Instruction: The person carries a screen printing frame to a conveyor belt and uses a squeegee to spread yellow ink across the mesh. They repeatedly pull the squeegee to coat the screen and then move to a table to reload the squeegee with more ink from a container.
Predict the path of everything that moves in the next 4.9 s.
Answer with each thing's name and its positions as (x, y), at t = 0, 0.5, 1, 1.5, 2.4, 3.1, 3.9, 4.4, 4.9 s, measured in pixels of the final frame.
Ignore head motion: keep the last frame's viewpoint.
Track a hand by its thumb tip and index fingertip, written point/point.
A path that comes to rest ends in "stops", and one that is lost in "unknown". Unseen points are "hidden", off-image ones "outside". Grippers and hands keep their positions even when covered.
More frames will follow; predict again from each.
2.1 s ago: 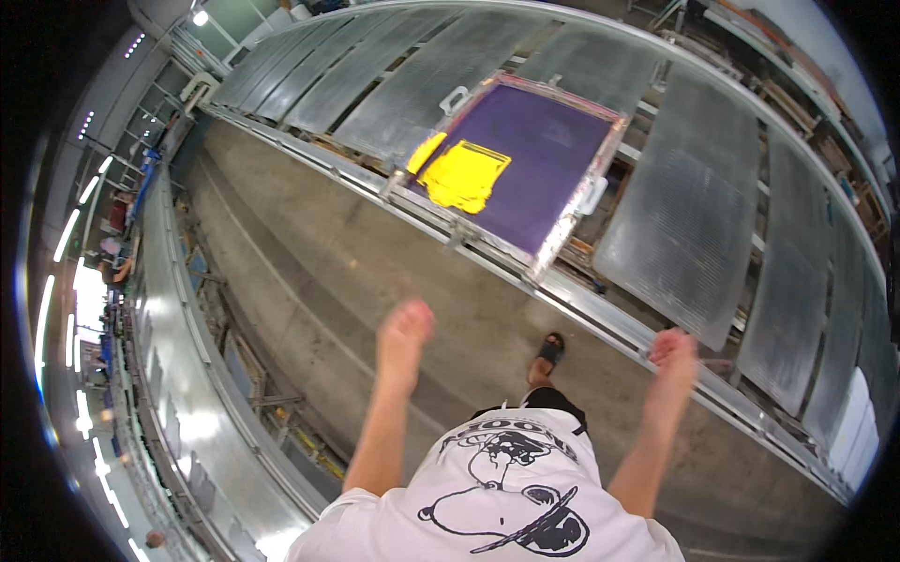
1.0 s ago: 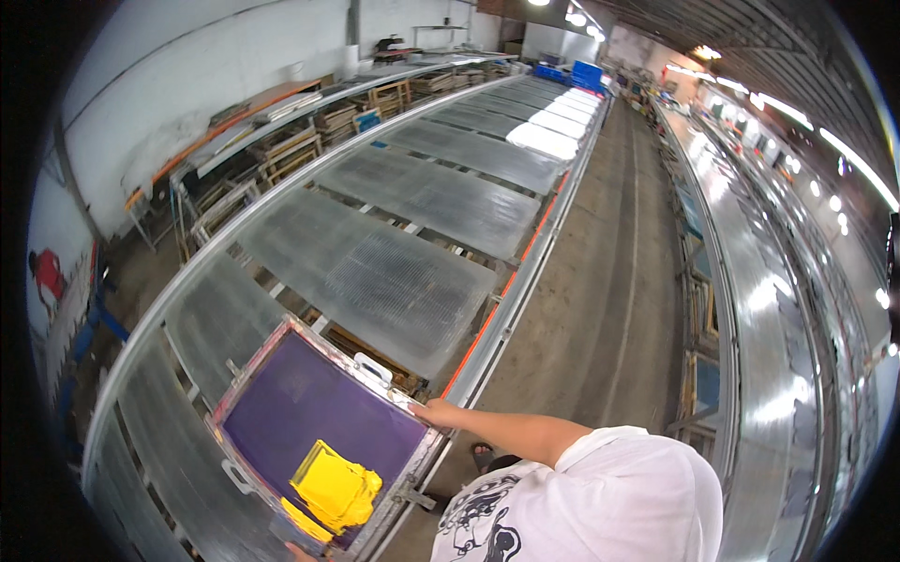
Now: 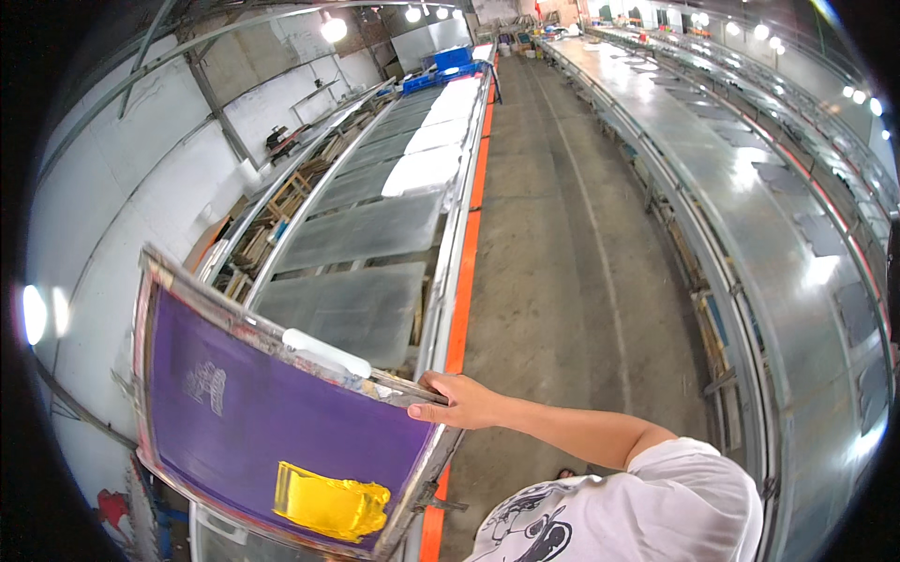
purple mesh screen printing frame: (281, 419) (429, 186) (595, 108) (565, 77) (551, 50) (546, 43) (524, 41) (526, 35) (513, 30)
gray squeegee with yellow ink: (339, 449) (382, 302) (547, 118) (535, 93) (529, 54) (528, 48) (510, 45) (512, 38) (502, 37)
left hand: (339, 503)/(353, 500) (393, 300)/(388, 304) (542, 137)/(556, 146) (529, 113)/(541, 118) (527, 68)/(535, 71) (528, 58)/(534, 61) (511, 53)/(516, 55) (511, 48)/(516, 48) (502, 46)/(506, 46)
right hand: (410, 415)/(421, 399) (555, 200)/(552, 213) (676, 162)/(689, 172) (624, 90)/(627, 103) (597, 61)/(599, 69) (579, 52)/(583, 59) (554, 44)/(555, 50) (555, 39)/(554, 44) (540, 29)/(539, 33)

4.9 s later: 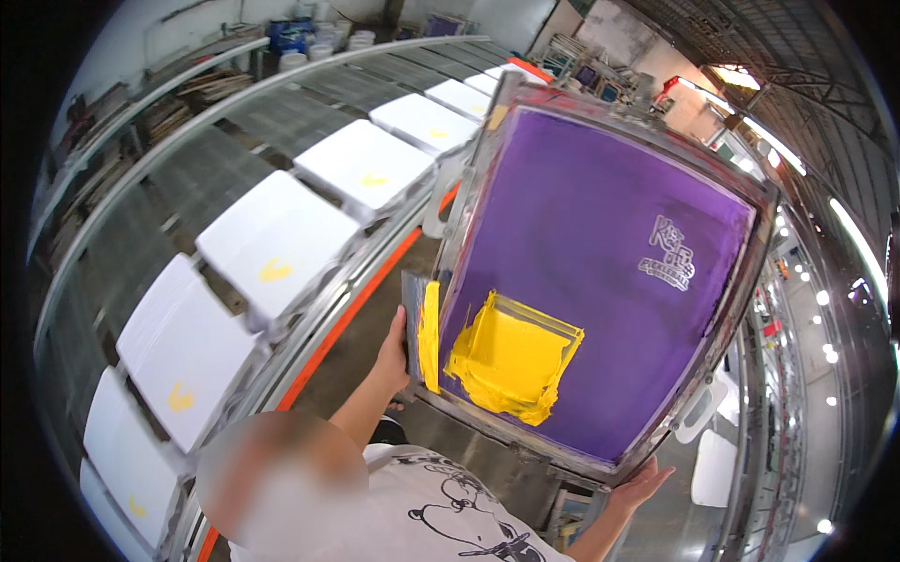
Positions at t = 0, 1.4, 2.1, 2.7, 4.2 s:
purple mesh screen printing frame: (598, 288) (657, 151) (626, 91) (612, 77) (546, 67)
gray squeegee with yellow ink: (420, 332) (609, 140) (595, 94) (588, 79) (543, 70)
left hand: (398, 313)/(432, 319) (597, 128)/(604, 141) (586, 87)/(591, 96) (581, 73)/(583, 79) (544, 65)/(539, 70)
right hand: (676, 474)/(650, 451) (709, 202)/(707, 208) (668, 115)/(668, 119) (651, 96)/(651, 96) (550, 62)/(548, 64)

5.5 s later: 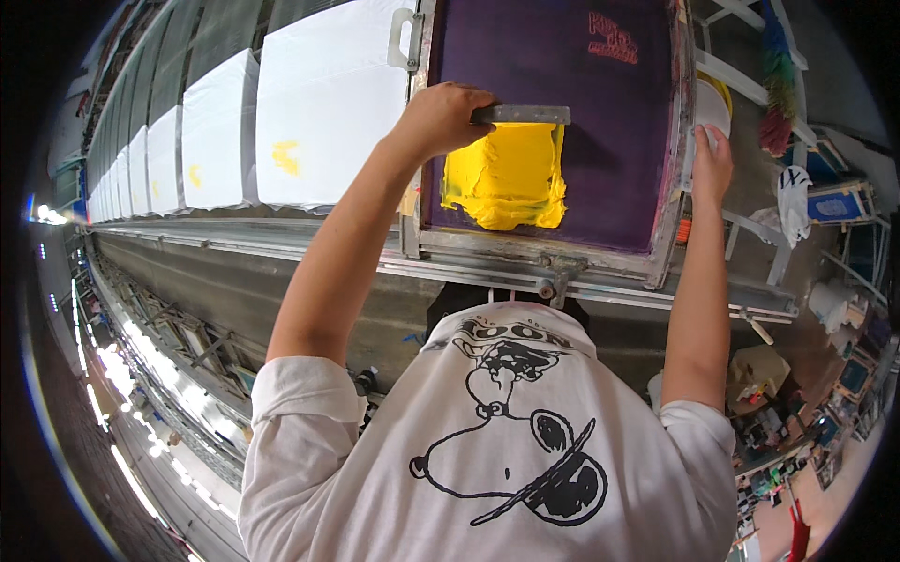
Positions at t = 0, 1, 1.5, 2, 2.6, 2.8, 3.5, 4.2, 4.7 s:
purple mesh screen printing frame: (548, 115) (540, 105) (540, 105) (551, 97) (548, 98) (465, 78) (353, 102) (296, 117) (296, 117)
gray squeegee with yellow ink: (515, 115) (505, 119) (503, 200) (513, 123) (495, 233) (417, 222) (279, 178) (278, 129) (273, 129)
left hand: (489, 123)/(492, 105) (491, 142)/(485, 124) (479, 210)/(484, 190) (484, 135)/(490, 112) (459, 249)/(479, 220) (390, 239)/(403, 210) (261, 188)/(269, 170) (272, 146)/(277, 131) (268, 150)/(270, 131)
right hand: (699, 124)/(709, 125) (526, 140)/(548, 128) (594, 162)/(604, 155) (700, 125)/(705, 121) (727, 110)/(725, 110) (659, 82)/(659, 83) (451, 82)/(476, 78) (281, 144)/(290, 128) (277, 143)/(287, 128)

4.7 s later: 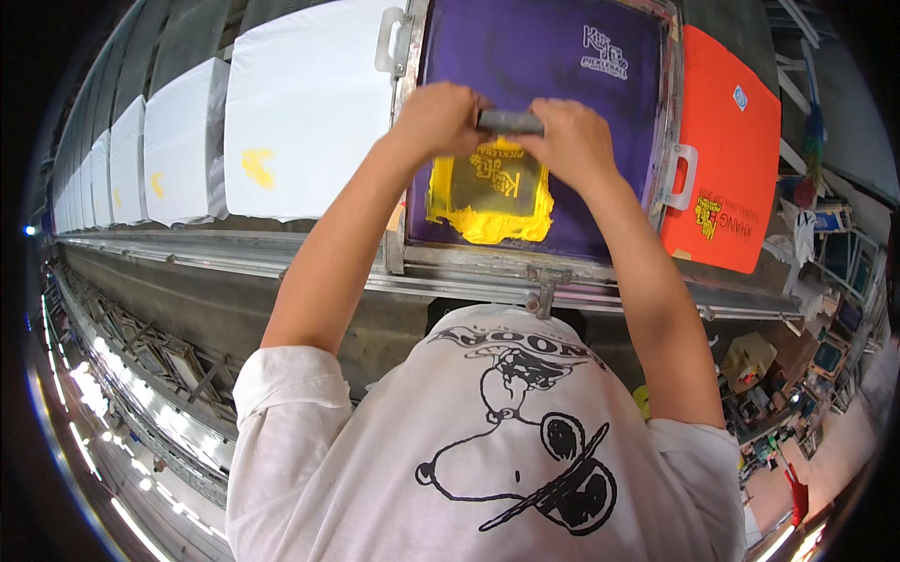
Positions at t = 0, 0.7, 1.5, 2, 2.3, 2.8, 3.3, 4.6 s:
purple mesh screen printing frame: (540, 121) (539, 108) (400, 92) (339, 97) (340, 99) (276, 106) (276, 106) (183, 131)
gray squeegee with yellow ink: (503, 122) (513, 151) (349, 233) (246, 204) (255, 131) (252, 200) (250, 161) (169, 234)
left hand: (487, 147)/(486, 122) (481, 169)/(481, 143) (318, 252)/(331, 221) (228, 220)/(235, 197) (238, 146)/(244, 131) (241, 208)/(248, 190) (240, 172)/(244, 160) (161, 244)/(164, 225)
right hand: (514, 145)/(538, 131) (682, 145)/(693, 142) (604, 97)/(612, 93) (453, 89)/(475, 84) (445, 90)/(476, 85) (263, 206)/(264, 192) (261, 171)/(264, 157) (264, 91)/(279, 85)

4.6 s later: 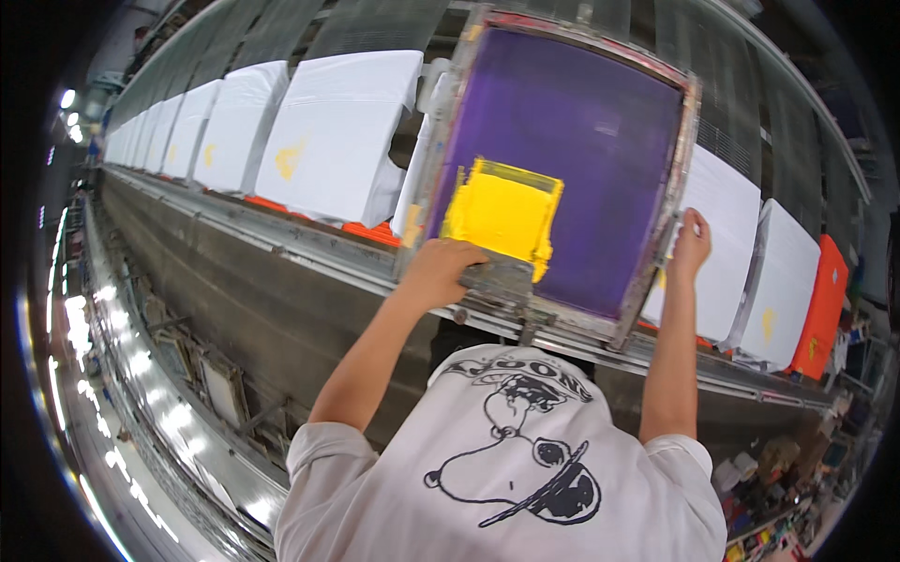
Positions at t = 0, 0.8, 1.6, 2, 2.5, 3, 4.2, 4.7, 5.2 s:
purple mesh screen printing frame: (562, 169) (491, 156) (491, 156) (491, 156) (510, 154) (341, 129) (305, 124) (305, 124) (357, 136)
gray squeegee with yellow ink: (494, 281) (464, 164) (459, 163) (451, 211) (434, 257) (287, 211) (283, 187) (299, 162) (296, 143)
left hand: (458, 285)/(483, 263) (442, 166)/(452, 155) (440, 179)/(450, 168) (427, 215)/(437, 199) (400, 266)/(425, 241) (273, 221)/(286, 199) (276, 195)/(283, 182) (290, 170)/(295, 160) (278, 153)/(289, 140)
right hand: (690, 210)/(691, 209) (578, 164)/(602, 159) (464, 178)/(480, 166) (556, 190)/(574, 184) (653, 184)/(654, 187) (473, 129)/(483, 131) (287, 196)/(290, 180) (302, 169)/(308, 155) (440, 133)/(470, 137)

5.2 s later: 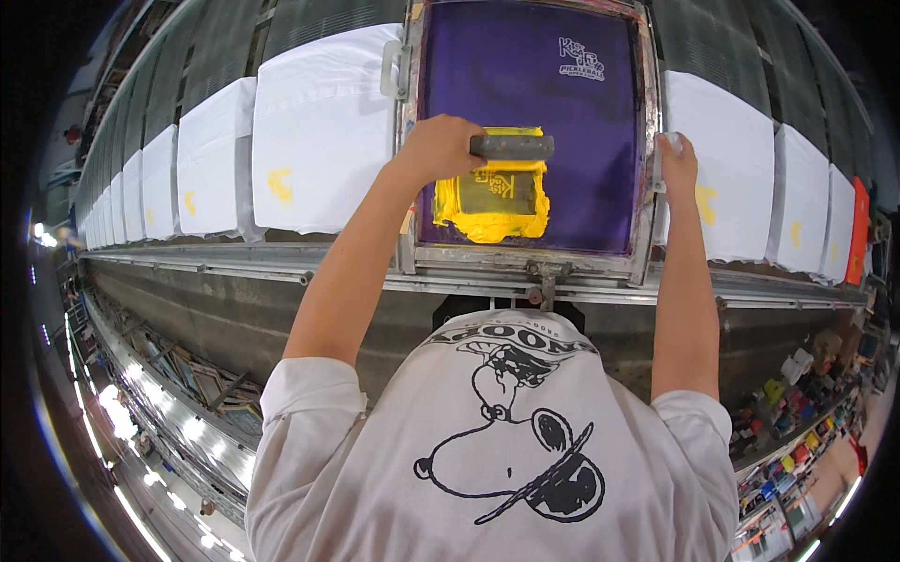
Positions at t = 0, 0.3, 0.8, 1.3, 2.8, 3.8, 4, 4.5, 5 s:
purple mesh screen printing frame: (529, 126) (527, 124) (351, 130) (350, 134) (286, 141) (240, 153) (212, 164) (248, 155) (194, 169)
gray squeegee with yellow ink: (505, 148) (493, 223) (334, 235) (285, 198) (286, 209) (222, 241) (198, 242) (185, 192) (192, 192)
left hand: (479, 164)/(480, 142) (459, 244)/(481, 214) (315, 256)/(321, 226) (270, 216)/(275, 197) (274, 224)/(278, 207) (217, 255)/(217, 234) (193, 256)/(194, 237) (178, 201)/(184, 191) (187, 200)/(192, 190)
right hand: (662, 134)/(676, 134) (677, 126)/(680, 131) (522, 94)/(530, 97) (447, 113)/(470, 109) (299, 178)/(311, 166) (335, 100)/(348, 101) (280, 123)/(291, 121) (270, 138)/(287, 131) (195, 199)/(195, 188)

